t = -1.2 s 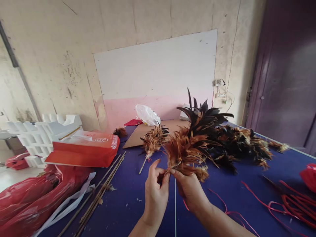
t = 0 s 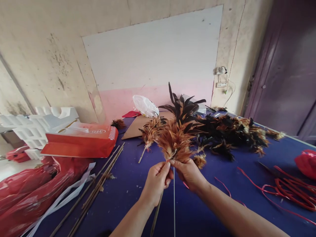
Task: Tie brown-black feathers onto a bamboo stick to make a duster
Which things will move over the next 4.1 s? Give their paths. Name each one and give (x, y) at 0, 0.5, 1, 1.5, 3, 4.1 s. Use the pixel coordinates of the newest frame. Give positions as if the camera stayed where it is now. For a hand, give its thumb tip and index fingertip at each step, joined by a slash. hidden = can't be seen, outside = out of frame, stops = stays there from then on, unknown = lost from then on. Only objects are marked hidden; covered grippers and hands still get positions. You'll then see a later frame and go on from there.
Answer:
feather duster on bamboo stick: (175, 142) (172, 140) (159, 138) (161, 138) (165, 138) (174, 137)
red binding string: (187, 186) (227, 195) (171, 171) (213, 196) (217, 185) (206, 184)
small brown feather tuft: (199, 161) (199, 161) (199, 161) (199, 161) (168, 148) hidden
left hand: (171, 161)/(171, 172) (168, 162)/(168, 172) (161, 158)/(161, 167) (163, 160)/(164, 165) (163, 162)/(166, 167) (163, 166)/(169, 170)
right hand: (171, 158)/(178, 166) (167, 158)/(168, 161) (177, 176)/(175, 183) (216, 157)/(210, 156) (164, 158)/(165, 161) (166, 170)/(170, 181)

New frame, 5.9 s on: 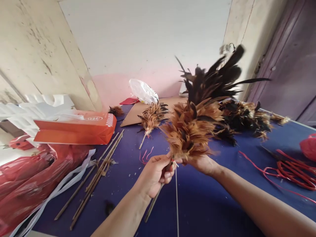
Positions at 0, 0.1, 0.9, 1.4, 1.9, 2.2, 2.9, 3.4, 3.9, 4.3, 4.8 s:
feather duster on bamboo stick: (190, 132) (184, 130) (185, 129) (174, 123) (167, 125) (165, 123) (159, 122) stops
red binding string: (146, 157) (174, 164) (179, 190) (185, 191) (206, 172) (207, 163) (203, 166) (204, 166) (206, 169) (205, 167) (208, 170)
black feather tuft: (227, 137) (227, 137) (227, 137) (227, 137) (227, 137) (227, 137) (220, 133) (225, 138) (224, 136) (211, 131) (201, 131)
left hand: (176, 155)/(173, 166) (173, 152)/(172, 163) (174, 152)/(173, 163) (167, 150)/(170, 152) (166, 148)/(165, 153) (164, 146)/(163, 152) (157, 147)/(159, 147) stops
right hand: (177, 153)/(179, 164) (177, 156)/(175, 163) (180, 159)/(179, 166) (183, 157)/(181, 162) (193, 155)/(191, 161) (207, 162)/(206, 168) (224, 138)/(222, 134) (243, 132)/(243, 126) (226, 146)/(228, 147) (215, 138)/(216, 139) (193, 142)/(195, 141)

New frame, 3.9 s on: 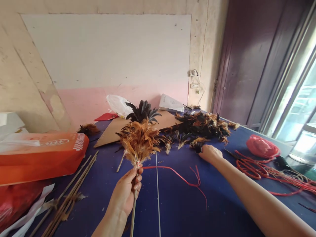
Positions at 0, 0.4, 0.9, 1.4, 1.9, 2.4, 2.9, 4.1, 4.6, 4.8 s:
feather duster on bamboo stick: (139, 141) (139, 141) (140, 140) (139, 140) (143, 139) (144, 138) (144, 138) (152, 135) (156, 136) (155, 135)
red binding string: (185, 180) (183, 179) (186, 181) (197, 174) (193, 175) (189, 173) (187, 171) (151, 176) (151, 178) (149, 181)
black feather tuft: (198, 145) (187, 142) (177, 144) (160, 152) (155, 154) (156, 156) (154, 158) (155, 156) (157, 157) (156, 159)
left hand: (138, 168)/(140, 168) (138, 168)/(140, 168) (139, 167)/(140, 168) (141, 167)/(142, 167) (144, 166)/(145, 168) (143, 167)/(145, 169) (144, 167)/(145, 169) (146, 169)/(146, 176) (146, 172)/(147, 177) (143, 171)/(146, 176)
right hand: (201, 154)/(202, 154) (191, 148)/(192, 149) (171, 156)/(172, 154) (152, 162)/(154, 165) (144, 165)/(145, 165) (145, 166)/(148, 165) (145, 166)/(146, 167) (146, 165)/(151, 167) (146, 166)/(155, 167) (146, 166)/(156, 170)

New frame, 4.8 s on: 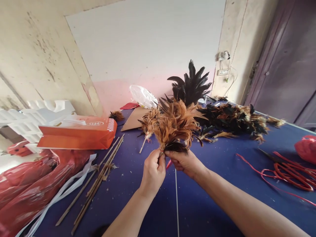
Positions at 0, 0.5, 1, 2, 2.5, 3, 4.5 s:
feather duster on bamboo stick: (176, 123) (181, 130) (190, 132) (199, 135) (182, 130) (179, 126) (161, 127)
red binding string: (169, 165) (169, 163) hidden hidden (171, 171) (172, 179) (190, 161)
black feather tuft: (175, 146) hidden hidden (192, 163) (180, 153) (178, 148) hidden
left hand: (163, 155)/(166, 159) (160, 161)/(168, 159) (168, 159)/(172, 164) (177, 159)/(174, 172) (169, 154)/(170, 162) (170, 154)/(170, 161) (159, 150)/(160, 152)
right hand: (167, 151)/(176, 156) (168, 156)/(166, 163) (167, 158)/(170, 167) unknown

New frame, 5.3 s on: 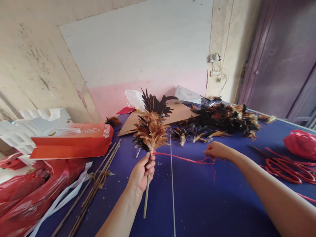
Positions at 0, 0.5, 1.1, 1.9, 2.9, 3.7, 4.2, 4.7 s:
red binding string: (195, 161) (192, 169) (192, 170) (189, 168) (184, 164) (189, 167) (184, 166) (184, 165)
slim black-tan feather tuft: (198, 135) (198, 135) (195, 131) (192, 128) (202, 115) hidden hidden hidden
right hand: (205, 153)/(210, 159) (210, 138)/(208, 139) (192, 138)/(197, 139) (184, 135)/(187, 137) (198, 125)/(199, 127) unknown

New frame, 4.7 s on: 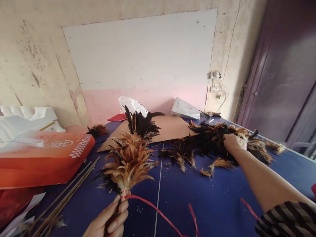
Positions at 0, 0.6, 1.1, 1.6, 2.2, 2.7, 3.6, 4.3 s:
feather duster on bamboo stick: (128, 163) (125, 162) (127, 163) (130, 163) (128, 168) (135, 168) (139, 170) (138, 169)
red binding string: (176, 229) (176, 230) outside outside outside outside outside hidden
brown-black feather tuft: hidden (177, 169) (177, 169) (167, 173) (159, 202) (143, 221) (144, 221) (136, 223)
large black feather clump: (220, 140) (205, 154) (213, 170) (228, 202) stops
right hand: (224, 139)/(223, 140) (204, 129)/(207, 124) (173, 192)/(169, 190) (170, 182)/(176, 185) (162, 199)/(167, 202) (138, 220)/(138, 223) (138, 222)/(137, 220) (135, 229)/outside

